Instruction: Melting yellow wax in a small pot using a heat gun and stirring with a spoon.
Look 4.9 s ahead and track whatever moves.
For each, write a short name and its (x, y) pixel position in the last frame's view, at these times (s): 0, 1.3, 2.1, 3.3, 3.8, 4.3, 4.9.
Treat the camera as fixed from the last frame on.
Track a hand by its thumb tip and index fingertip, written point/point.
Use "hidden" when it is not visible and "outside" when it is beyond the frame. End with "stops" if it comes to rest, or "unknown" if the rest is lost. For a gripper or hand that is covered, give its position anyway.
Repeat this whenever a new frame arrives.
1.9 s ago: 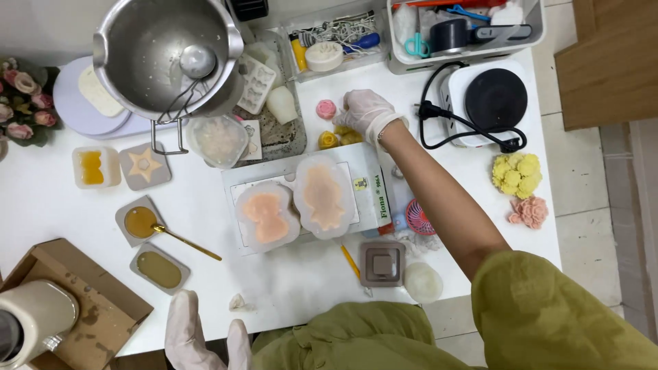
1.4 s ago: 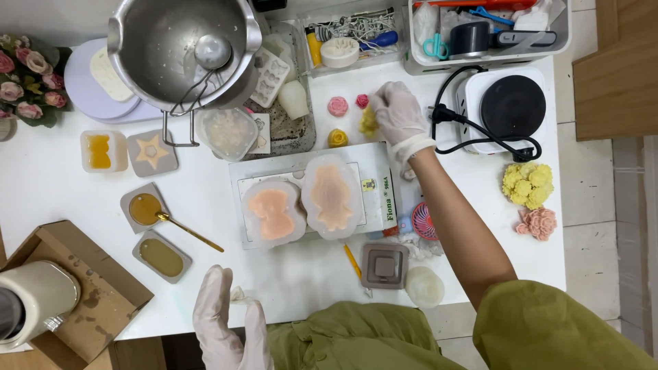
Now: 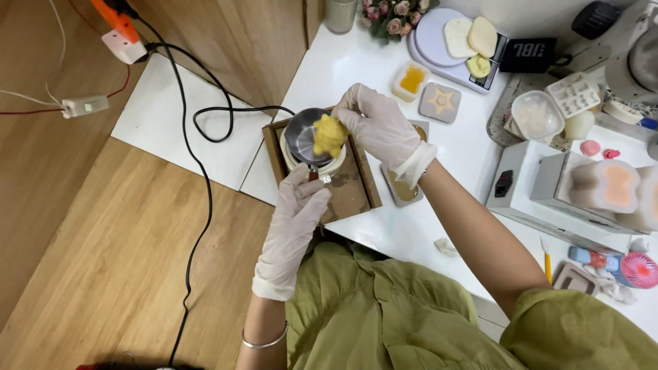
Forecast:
pale yellow wax pieces: (329, 135) (302, 145) stops
small deep-yellow wax rose: (594, 130) (594, 130) (594, 130) (594, 130) (594, 130) outside (616, 259)
left hand: (324, 195)/(309, 169) (266, 217)/(271, 214) (445, 197)/(406, 129) (491, 267)/(465, 234) (469, 271)/(449, 242) (479, 267)/(459, 237) (461, 258)/(448, 228)
right hand: (337, 112)/(344, 114) (375, 127)/(386, 130) (370, 266)/(374, 266) outside (584, 164)/(566, 141) (628, 155)/(631, 144) (589, 265)/(592, 244)

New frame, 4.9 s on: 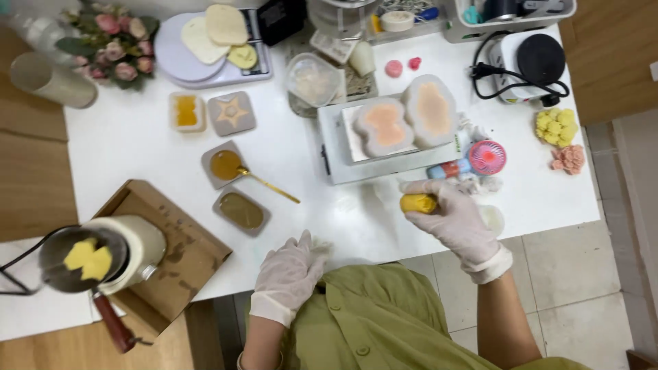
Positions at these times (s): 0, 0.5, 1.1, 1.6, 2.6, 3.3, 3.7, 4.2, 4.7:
small deep-yellow wax rose: (417, 203) (283, 174) (279, 162) stops
gold spoon: (268, 185) (268, 185) (268, 185) (268, 185) (270, 177) (129, 263) (126, 252) stops
left hand: (319, 260)/(304, 234) (210, 344)/(192, 309) (136, 360)/(149, 343) (142, 316)/(154, 289) (147, 301)/(169, 285) (133, 305)/(164, 290) stops
right hand: (412, 212)/(410, 188) (282, 181)/(286, 165) (287, 197)/(301, 175) (158, 300)/(145, 261) (279, 189)/(288, 184) (140, 264)/(153, 267) (133, 264)/(141, 258) stops

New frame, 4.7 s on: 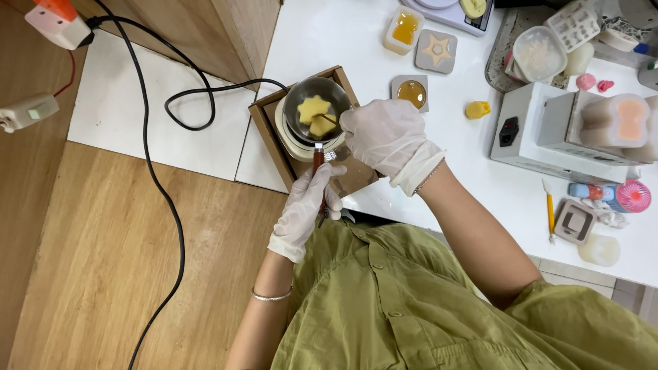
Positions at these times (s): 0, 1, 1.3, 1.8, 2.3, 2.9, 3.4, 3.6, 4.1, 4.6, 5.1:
gold spoon: (333, 121) (333, 129) (336, 120) (348, 103) (344, 118) (344, 118) (344, 118) (344, 118) (335, 98) (344, 98) (330, 137)
left hand: (326, 167)/(344, 171) (327, 169)/(344, 175) (326, 167)/(342, 176) (265, 165)/(308, 170) (286, 174)/(310, 181) (288, 184)/(305, 186) (252, 170)/(245, 157) (227, 159)/(197, 145) (325, 174)/(333, 179) (314, 176)/(329, 181) (314, 175)/(329, 182)
right hand: (348, 132)/(353, 129) (352, 134)/(353, 134) (356, 128)/(358, 129) (357, 118)/(359, 111) (392, 131)/(395, 128) (332, 147)/(326, 162) (374, 182)/(373, 177) (374, 215)/(380, 191) (346, 98)/(340, 90) (385, 78)/(361, 90) (349, 148)/(348, 142)

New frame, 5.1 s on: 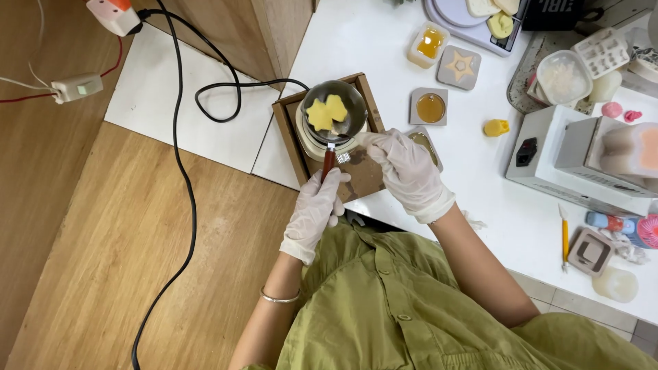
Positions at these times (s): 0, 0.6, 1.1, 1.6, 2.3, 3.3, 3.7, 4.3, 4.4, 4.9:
gold spoon: (353, 137) (360, 108) (356, 101) (357, 101) (350, 113) (370, 111) (372, 122) (376, 94) (371, 97) (368, 123)
black heat gun with red nozzle: hidden hidden hidden hidden hidden (155, 356) (155, 356) (158, 355) (159, 351) (127, 315)
left hand: (335, 171)/(349, 180) (335, 172)/(348, 180) (335, 172)/(348, 180) (336, 172)/(349, 180) (335, 171)/(348, 182) (326, 177)/(336, 177) (127, 297)/(126, 292) (164, 342)/(156, 337) (165, 343)/(161, 331) (166, 307)/(130, 306)
right hand: (370, 146)/(370, 140) (370, 113)/(370, 113) (374, 100)/(378, 104) (378, 101)/(375, 104) (368, 130)/(361, 117) (381, 107)/(380, 107) (403, 120)/(393, 130) (408, 99)/(394, 99) (405, 104)/(389, 105) (404, 128)/(386, 128)

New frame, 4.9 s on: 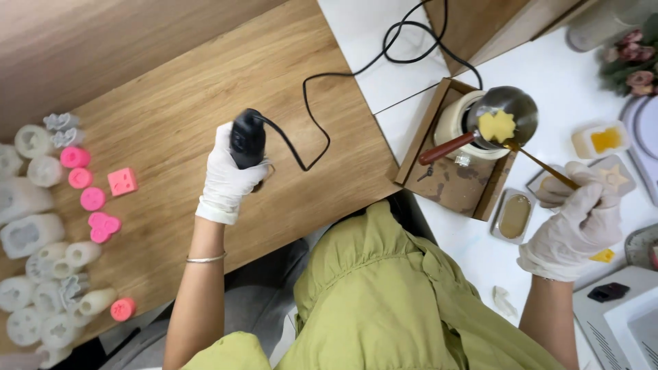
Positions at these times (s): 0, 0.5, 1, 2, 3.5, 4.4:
gold spoon: (541, 164) (554, 171) (566, 172) (545, 159) (540, 163) (523, 163)
black heat gun with red nozzle: (248, 142) (365, 78) (315, 138) (496, 34) (622, 72) (617, 70)
left hand: (270, 162)/(250, 138) (339, 51)/(354, 34) (347, 51)/(310, 70) outside (642, 101)/(638, 58) (640, 98)/(633, 58)
right hand: (594, 190)/(571, 178) (600, 195)/(584, 187) (590, 196)/(582, 187) (539, 180)/(555, 163) (533, 187)/(555, 167) (509, 190)/(534, 170)

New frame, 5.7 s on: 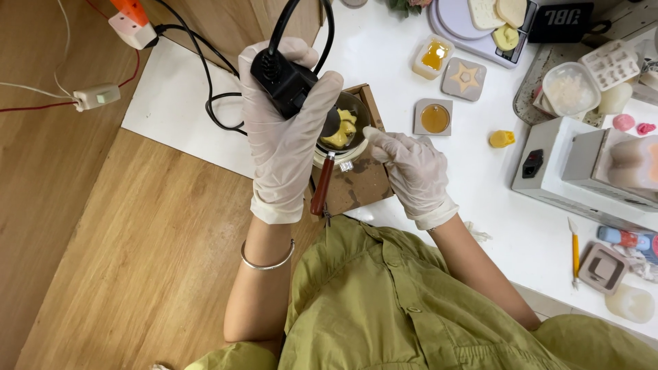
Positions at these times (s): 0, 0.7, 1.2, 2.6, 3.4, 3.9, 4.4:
gold spoon: (360, 132) (370, 125) hidden hidden hidden (366, 120) (371, 135)
black heat gun with red nozzle: (294, 90) (290, 89) (296, 94) (292, 113) (316, 97) (322, 100) (316, 93)
left hand: (339, 81)/(303, 66) (337, 80)/(302, 64) (344, 88)/(306, 68) (347, 113)/(302, 87) (371, 99)/(333, 65) (371, 94)/(334, 75) (360, 83)/(326, 69)
right hand: (372, 148)/(369, 130) (379, 118)/(380, 115) outside outside (407, 149)/(441, 83) (366, 147)/(365, 126) (373, 152)/(369, 131)

